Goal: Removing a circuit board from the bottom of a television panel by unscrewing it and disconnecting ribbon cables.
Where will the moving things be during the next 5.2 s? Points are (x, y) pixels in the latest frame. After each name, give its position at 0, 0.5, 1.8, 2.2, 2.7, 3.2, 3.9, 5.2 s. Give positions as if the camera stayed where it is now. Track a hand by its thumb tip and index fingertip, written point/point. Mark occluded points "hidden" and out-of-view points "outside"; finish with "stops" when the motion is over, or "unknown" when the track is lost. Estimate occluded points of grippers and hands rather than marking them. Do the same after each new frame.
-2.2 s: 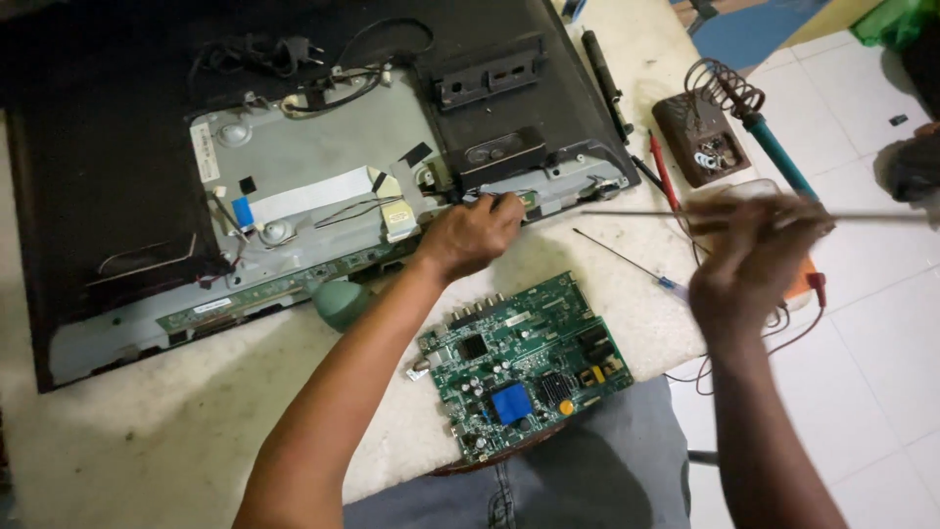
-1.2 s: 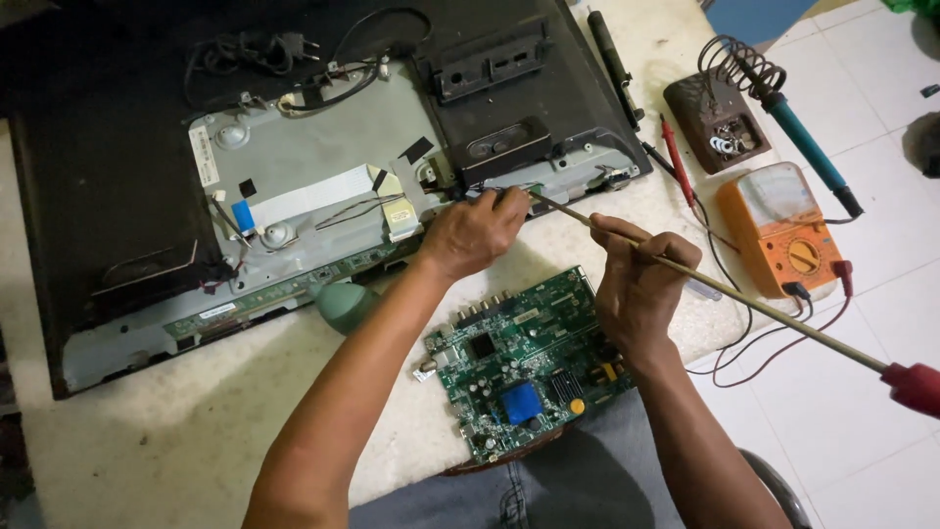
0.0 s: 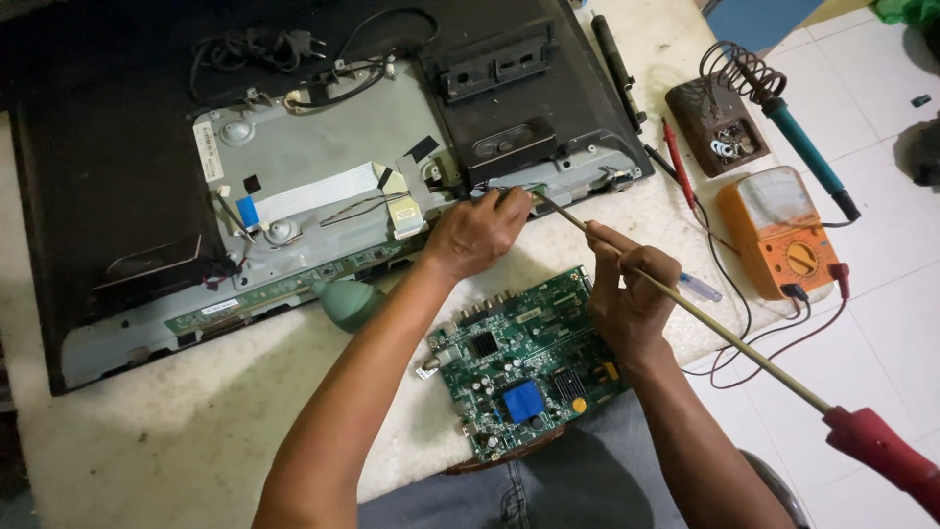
long red-handled screwdriver: (756, 357) (761, 353) (761, 351) (762, 351) (761, 351) (760, 351) (761, 348) (679, 174)
left hand: (514, 211)/(515, 207) (513, 213)/(514, 209) (517, 213)/(516, 211) (517, 211)/(516, 209) (518, 211)/(514, 209) (519, 211)/(515, 210) (527, 204)/(521, 202) (644, 232)/(645, 234)
right hand: (599, 241)/(621, 260) (597, 242)/(622, 255) (595, 233)/(619, 252) (592, 233)/(619, 251) (593, 231)/(617, 249) (589, 229)/(616, 247) (581, 222)/(610, 245) (733, 297)/(751, 286)

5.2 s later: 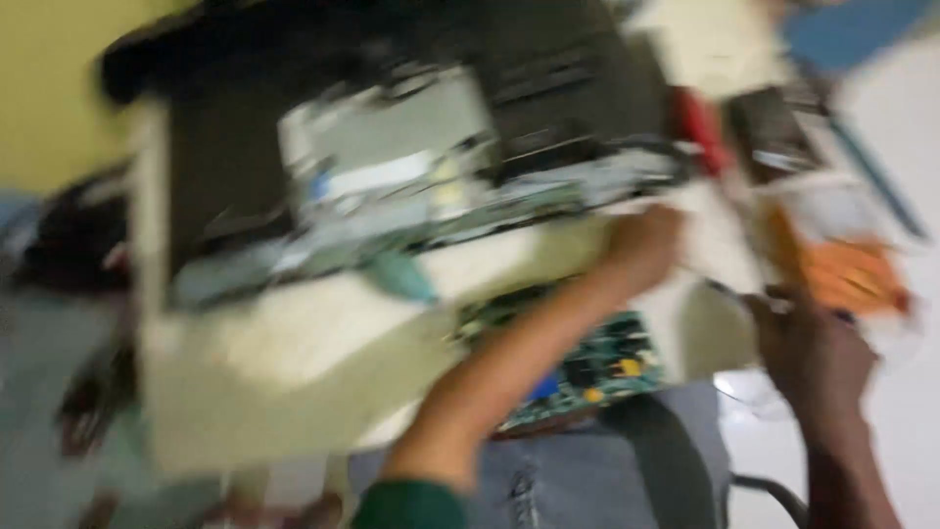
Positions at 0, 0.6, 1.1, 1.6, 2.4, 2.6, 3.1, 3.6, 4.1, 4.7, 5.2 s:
green rubber air blower: (399, 275) (399, 275) (341, 332) (350, 345) (668, 258) (685, 213) (695, 217) stops
left hand: (666, 237)/(669, 240) (503, 249)/(513, 235) (359, 325)/(347, 301) (380, 336)/(353, 310) (493, 350)/(453, 282) (409, 341)/(381, 307) (408, 335)/(377, 304) (407, 336)/(378, 305) (401, 332)/(377, 306) (407, 337)/(391, 312) (416, 270)/(402, 241)
right hand: (751, 304)/(775, 296) (607, 295)/(608, 261) (519, 315)/(517, 268) (445, 283)/(465, 220) (639, 287)/(696, 232) (655, 228)/(715, 179) (642, 261)/(651, 240) (626, 264)/(635, 263) (622, 261)/(629, 274) (627, 258)/(635, 255) (627, 256)/(633, 252)

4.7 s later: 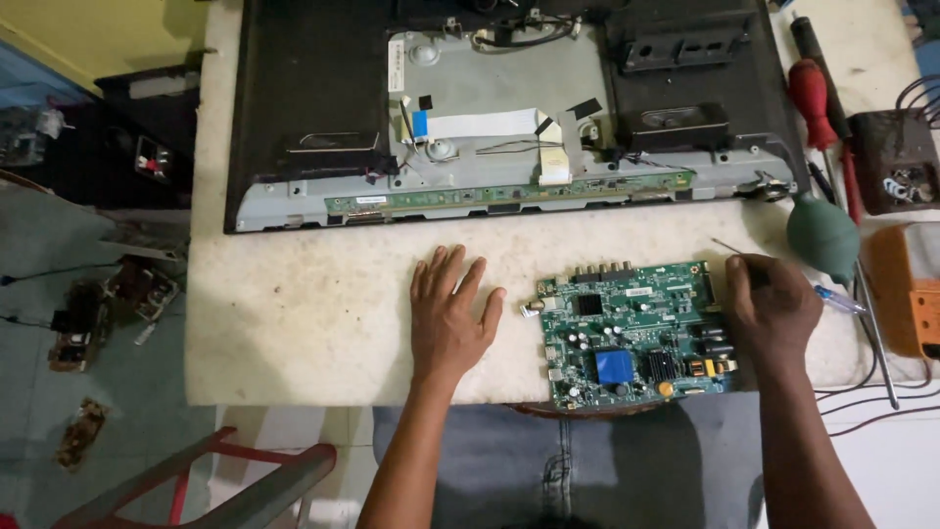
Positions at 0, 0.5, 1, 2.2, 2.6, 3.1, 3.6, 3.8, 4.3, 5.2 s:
left hand: (498, 291)/(484, 262) (521, 225)/(514, 191) (549, 179)/(548, 166) (544, 178)/(542, 174) (536, 184)/(545, 174) (539, 188)/(542, 177) (541, 188)/(541, 178) (546, 191)/(542, 179) (543, 183)/(539, 179) (551, 180)/(546, 179)
right hand: (735, 263)/(740, 262) (737, 260)/(740, 258) (580, 223)/(584, 188) (569, 219)/(570, 175) stops

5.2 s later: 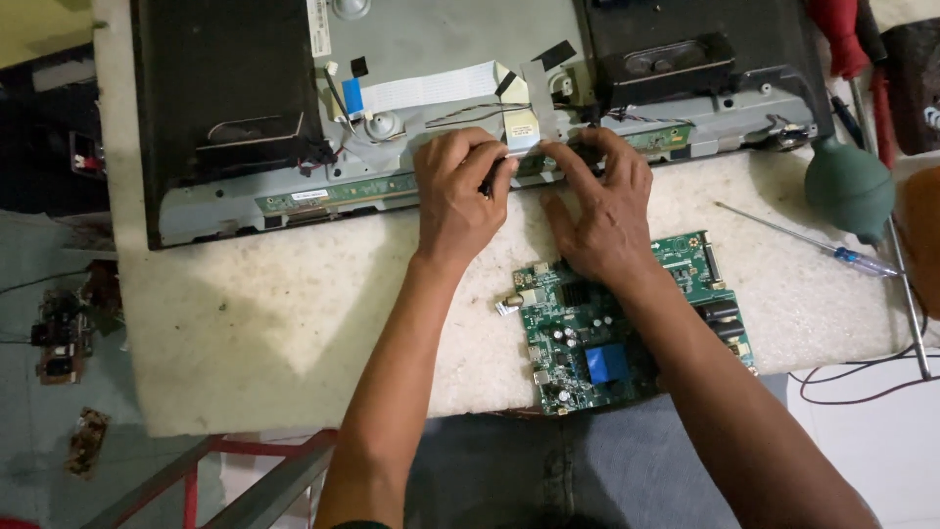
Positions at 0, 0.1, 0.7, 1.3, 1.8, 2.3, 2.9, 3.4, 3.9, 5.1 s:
left hand: (516, 155)/(510, 154) (515, 159)/(508, 153) (518, 152)/(509, 149) (520, 155)/(504, 145) (510, 170)/(507, 149) (523, 186)/(512, 163) (499, 177)/(497, 162) (488, 164)/(490, 151) (508, 157)/(506, 156) (507, 157)/(504, 151)
right hand: (546, 194)/(545, 142) (547, 192)/(542, 143) (550, 197)/(545, 147) (549, 199)/(542, 148) (554, 102)/(590, 134) (550, 113)/(590, 90) (532, 157)/(557, 140) (529, 187)/(550, 141) (544, 181)/(551, 145) (537, 178)/(542, 143)

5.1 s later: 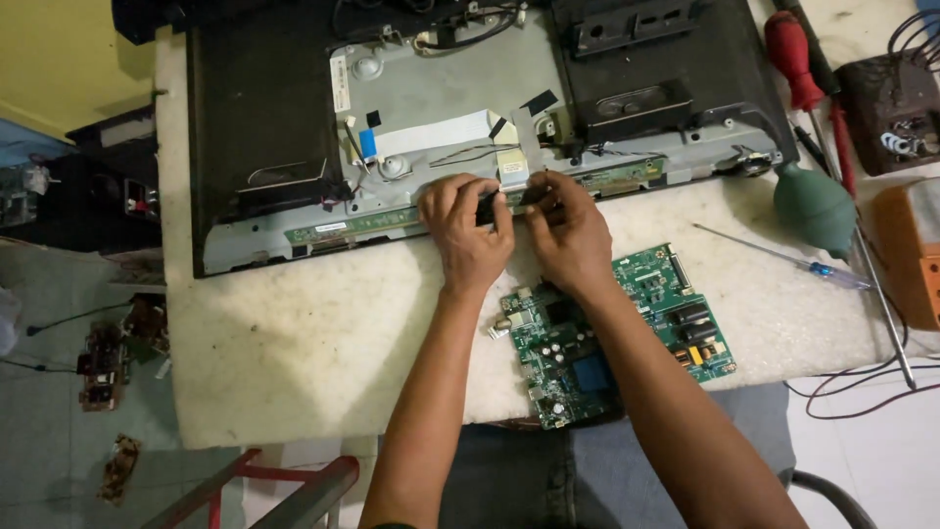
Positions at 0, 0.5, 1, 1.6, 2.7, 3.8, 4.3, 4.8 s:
left hand: (498, 192)/(494, 187) (510, 191)/(499, 184) (515, 188)/(499, 184) (513, 186)/(500, 186) (517, 191)/(500, 184) (499, 190)/(515, 180) (502, 185)/(520, 181) (497, 166)/(526, 179)
right hand: (526, 210)/(529, 179) (525, 208)/(528, 177) (529, 209)/(532, 178) (525, 209)/(532, 173) (539, 215)/(534, 178) (538, 201)/(559, 196) stops

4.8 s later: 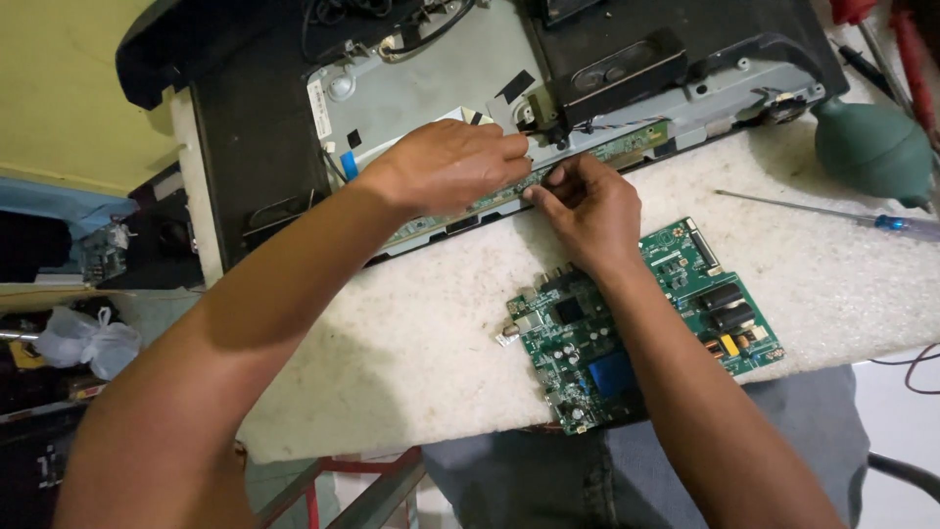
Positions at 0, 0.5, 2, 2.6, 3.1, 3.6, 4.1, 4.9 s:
small screwdriver with clear blue handle: (839, 215) (839, 215) (839, 215) (839, 215) (839, 215) (839, 215) (770, 200) (613, 211)
left hand: (477, 167)/(512, 174) (476, 182)/(488, 157) (485, 199)/(466, 178) (482, 201)/(482, 191) (492, 204)/(480, 193) (504, 204)/(484, 195) (506, 205)/(482, 190) (497, 203)/(483, 190)
right hand: (528, 192)/(553, 184) (526, 195)/(541, 179) (539, 188)/(540, 174) (512, 171)/(558, 129) (520, 229)/(535, 165) (514, 235)/(517, 171) (779, 202)/(771, 192) (668, 172)/(686, 109)

